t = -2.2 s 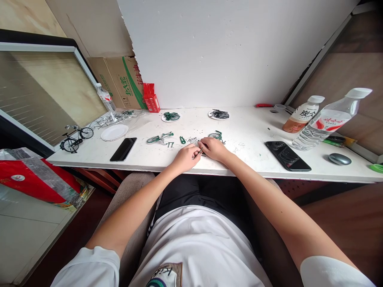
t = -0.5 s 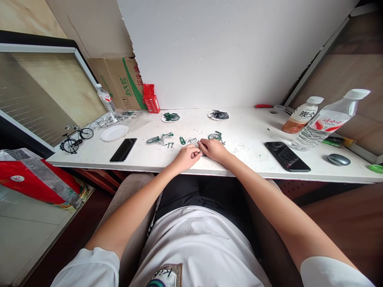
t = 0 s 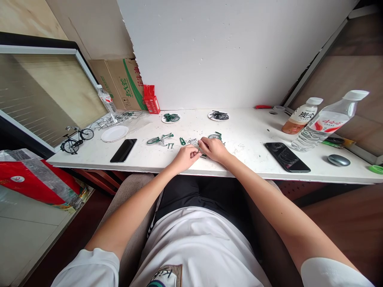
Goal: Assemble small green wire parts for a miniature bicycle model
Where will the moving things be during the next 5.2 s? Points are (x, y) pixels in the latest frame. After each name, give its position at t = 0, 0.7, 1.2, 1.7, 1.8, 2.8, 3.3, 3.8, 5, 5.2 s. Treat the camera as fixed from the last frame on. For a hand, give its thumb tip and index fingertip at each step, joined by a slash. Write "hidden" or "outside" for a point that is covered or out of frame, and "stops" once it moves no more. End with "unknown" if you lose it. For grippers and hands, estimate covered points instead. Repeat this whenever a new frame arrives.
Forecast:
left hand: (201, 154)/(195, 159) (199, 147)/(195, 153) (199, 146)/(194, 153) (200, 147)/(196, 152) (200, 147)/(196, 152) (201, 150)/(198, 153) (201, 151)/(198, 155) stops
right hand: (200, 142)/(202, 149) (203, 134)/(207, 146) (200, 138)/(203, 147) (199, 139)/(203, 148) (199, 139)/(203, 148) (198, 142)/(204, 150) stops

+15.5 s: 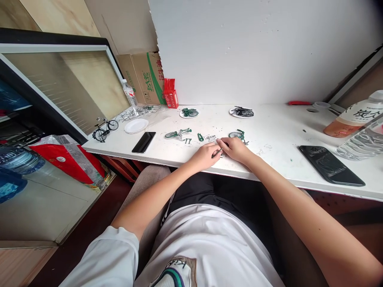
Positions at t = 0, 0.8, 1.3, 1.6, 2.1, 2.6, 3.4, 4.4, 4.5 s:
left hand: (221, 153)/(216, 158) (220, 144)/(218, 146) (215, 140)/(211, 145) (214, 138)/(214, 144) (214, 136)/(215, 142) stops
right hand: (217, 142)/(225, 150) (224, 134)/(234, 145) (219, 141)/(219, 142) (225, 136)/(222, 143) (221, 137)/(221, 143) (221, 138)/(221, 140) stops

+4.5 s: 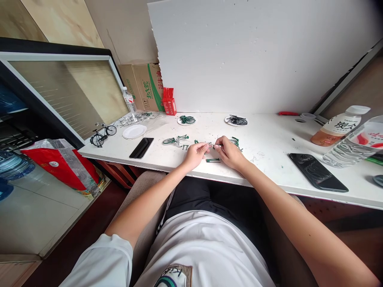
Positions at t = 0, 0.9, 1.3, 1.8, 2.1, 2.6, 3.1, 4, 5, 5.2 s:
right hand: (216, 146)/(216, 145) (216, 147)/(215, 149) (215, 147)/(217, 152) (214, 149)/(215, 150) (213, 148)/(218, 154) (216, 148)/(216, 150) (216, 147)/(218, 153) (216, 145)/(219, 147) (219, 146)/(225, 147) (221, 146)/(220, 147)

